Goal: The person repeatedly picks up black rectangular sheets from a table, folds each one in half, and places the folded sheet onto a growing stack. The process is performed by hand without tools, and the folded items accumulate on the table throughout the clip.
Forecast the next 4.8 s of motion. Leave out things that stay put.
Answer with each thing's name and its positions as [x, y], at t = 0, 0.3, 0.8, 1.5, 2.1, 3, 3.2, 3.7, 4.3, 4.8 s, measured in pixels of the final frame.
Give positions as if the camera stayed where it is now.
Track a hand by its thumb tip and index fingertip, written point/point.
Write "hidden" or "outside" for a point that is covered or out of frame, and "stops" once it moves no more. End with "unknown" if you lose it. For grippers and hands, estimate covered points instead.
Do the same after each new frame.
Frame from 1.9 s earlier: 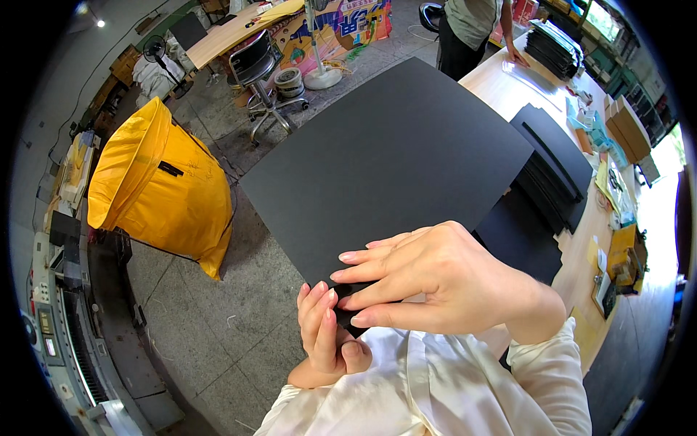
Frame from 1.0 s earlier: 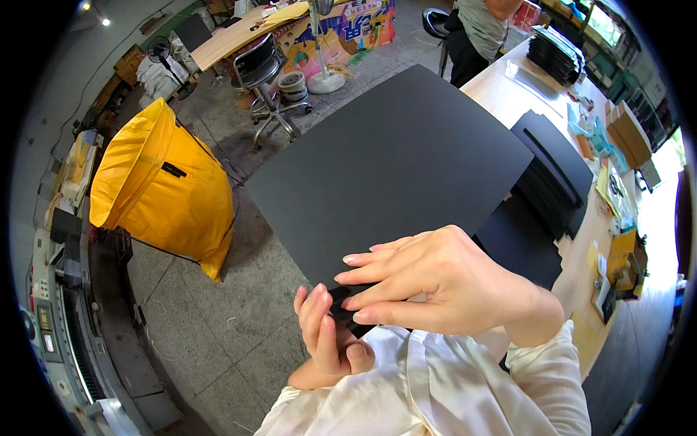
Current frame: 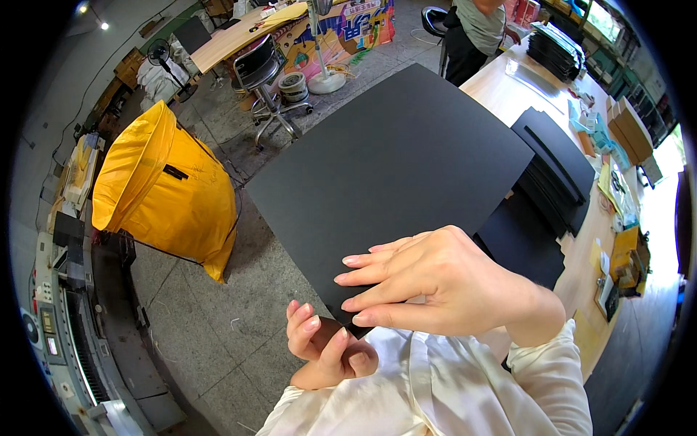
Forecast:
bundle of black sheets: [390, 180] [391, 180] [391, 180] [393, 182] [561, 292] [525, 373] [522, 373] [517, 374] [510, 383] [514, 363]
left hand: [350, 356]/[333, 329] [350, 355]/[334, 328] [351, 354]/[335, 329] [339, 324]/[320, 311] [415, 419]/[414, 420] [492, 372]/[510, 367] [487, 368]/[502, 363] [473, 369]/[493, 363] [481, 354]/[495, 328] [484, 333]/[488, 319]
right hand: [370, 320]/[362, 301] [370, 319]/[362, 299] [370, 320]/[362, 301] [366, 324]/[356, 303] [553, 337]/[566, 324] [522, 412]/[523, 421] [512, 412]/[515, 413] [525, 395]/[533, 398] [522, 411]/[531, 400] [522, 397]/[531, 393]

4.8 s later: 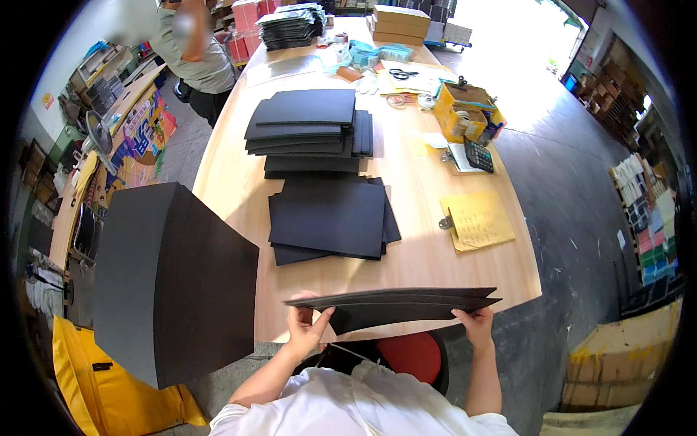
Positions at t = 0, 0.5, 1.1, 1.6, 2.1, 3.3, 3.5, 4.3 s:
bundle of black sheets: [394, 306] [382, 307] [332, 220] [328, 220] [319, 210] stops
black sheet: [131, 278] [131, 278] [131, 278] [131, 278] [131, 278] [114, 294] [110, 296] hidden
left hand: [333, 310]/[316, 301] [332, 314]/[319, 301] [300, 245]/[273, 225] [298, 241]/[271, 218] [259, 370]/[251, 374] [190, 398]/[144, 381] [194, 403]/[146, 382] unknown
right hand: [453, 314]/[458, 304] [418, 311]/[422, 299] [373, 215]/[391, 189] [369, 216]/[386, 184] [194, 286]/[171, 280] [144, 366]/[142, 361] [142, 364]/[144, 362] unknown

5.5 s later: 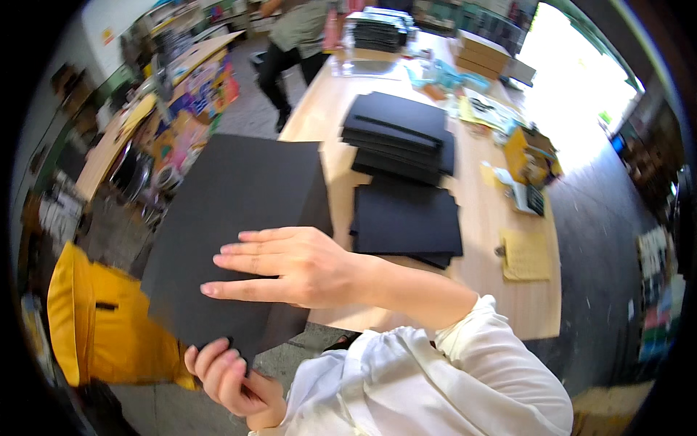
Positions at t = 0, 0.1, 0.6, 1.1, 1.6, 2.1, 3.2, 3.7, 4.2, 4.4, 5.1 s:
black sheet: [240, 234] [281, 245] [509, 286] [498, 300] [498, 300] [498, 300] [498, 300] [498, 300] [498, 300] [498, 300] hidden
black sheet: hidden hidden [225, 232] [225, 232] [225, 232] [219, 241] [208, 244] [222, 241] [524, 250] [513, 292] [501, 295]
left hand: [238, 366]/[241, 361] [268, 377]/[274, 374] [362, 371]/[367, 370] [306, 410]/[303, 410] [244, 397]/[232, 380] [251, 372]/[215, 340] [257, 376]/[216, 347] [224, 360]/[224, 352] [360, 353]/[365, 352] [429, 296]/[442, 279] [326, 346]/[320, 335]
right hand: [260, 299]/[223, 294] [302, 291]/[273, 284] [489, 317]/[488, 303] [416, 284]/[414, 270] [259, 347]/[227, 335] [234, 339]/[225, 331] [232, 338]/[223, 323] [240, 323]/[205, 312] [522, 283]/[528, 263] [493, 318]/[493, 300] [333, 308]/[318, 290]

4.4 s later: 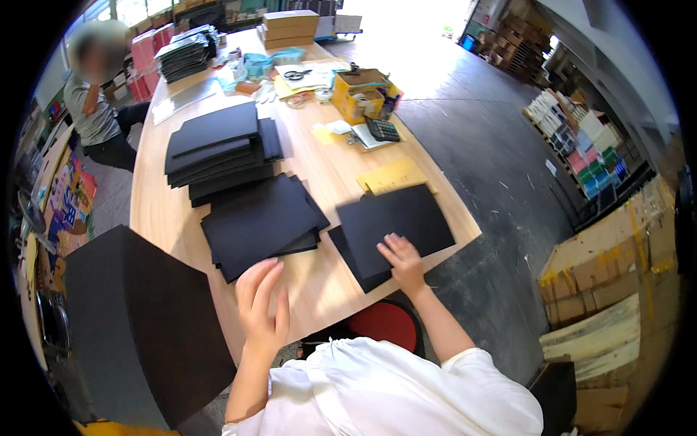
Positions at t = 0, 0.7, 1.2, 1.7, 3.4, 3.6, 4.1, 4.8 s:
black sheet: [395, 229] [383, 240] [383, 240] [383, 240] [383, 240] [383, 240] hidden hidden
black sheet: [103, 327] [103, 327] [103, 327] [113, 340] [208, 277] [316, 221] [385, 241] hidden
left hand: [284, 291]/[282, 270] [207, 388]/[188, 383] [184, 435]/[160, 422] outside/[156, 426] [280, 382]/[284, 373] [293, 337]/[303, 332] [296, 315]/[306, 303] outside
right hand: [393, 262]/[380, 248] [196, 352]/[170, 346] [168, 410]/[149, 406] [149, 409]/[144, 404] [256, 271]/[231, 270] [363, 243]/[350, 231] [386, 277]/[387, 265] [178, 417]/[157, 417]

